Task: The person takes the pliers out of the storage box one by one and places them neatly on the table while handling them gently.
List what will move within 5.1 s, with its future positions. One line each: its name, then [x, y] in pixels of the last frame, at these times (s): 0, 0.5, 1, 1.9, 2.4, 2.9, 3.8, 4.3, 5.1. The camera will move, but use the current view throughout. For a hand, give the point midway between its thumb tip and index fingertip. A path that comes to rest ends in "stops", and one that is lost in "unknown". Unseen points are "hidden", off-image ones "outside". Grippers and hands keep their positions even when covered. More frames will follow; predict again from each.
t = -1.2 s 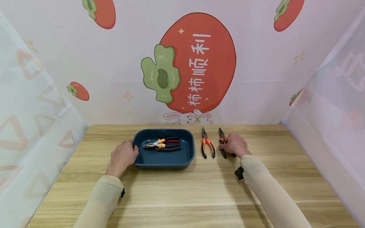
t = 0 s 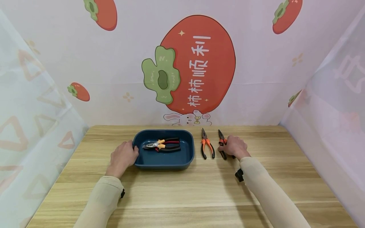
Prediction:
right hand: [221, 149] [222, 148] [223, 146] [218, 144] [214, 145] [207, 140] [192, 141] [184, 142] [173, 144]

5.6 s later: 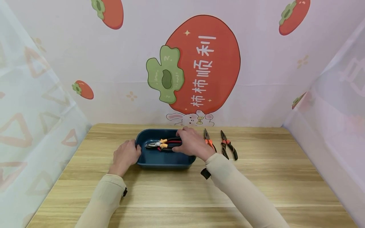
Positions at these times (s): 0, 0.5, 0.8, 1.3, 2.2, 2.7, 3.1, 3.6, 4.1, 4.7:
right hand: [172, 144] [168, 143] [167, 143] [164, 144] stops

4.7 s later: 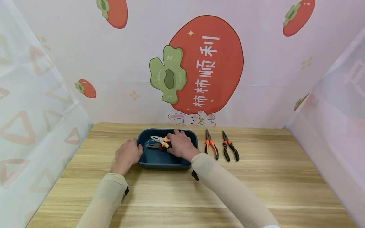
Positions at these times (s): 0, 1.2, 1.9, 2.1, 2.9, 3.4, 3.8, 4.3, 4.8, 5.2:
yellow and black combination pliers: [165, 141] [167, 138] [178, 138] [181, 139] [201, 136] [212, 137] [221, 137] [229, 139] [236, 140] [241, 140]
right hand: [164, 144] [166, 142] [176, 144] [180, 143] [200, 141] [212, 142] [220, 142] [228, 144] [236, 145] [239, 145]

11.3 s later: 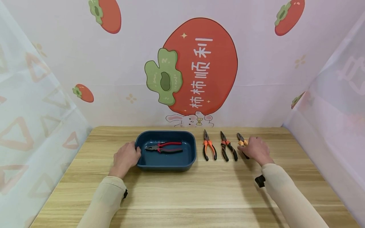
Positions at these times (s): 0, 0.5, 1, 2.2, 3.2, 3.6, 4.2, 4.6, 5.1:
right hand: [242, 149] [237, 143] [230, 141] [206, 134] [182, 136] [177, 136] [167, 137] [162, 140] [160, 144]

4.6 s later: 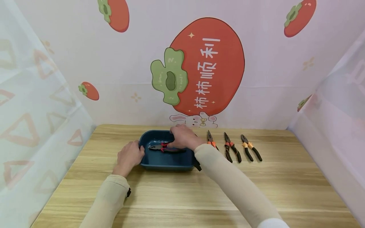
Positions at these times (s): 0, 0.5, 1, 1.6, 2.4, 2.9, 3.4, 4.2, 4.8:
right hand: [166, 140] [163, 144] [163, 147] [164, 151] stops

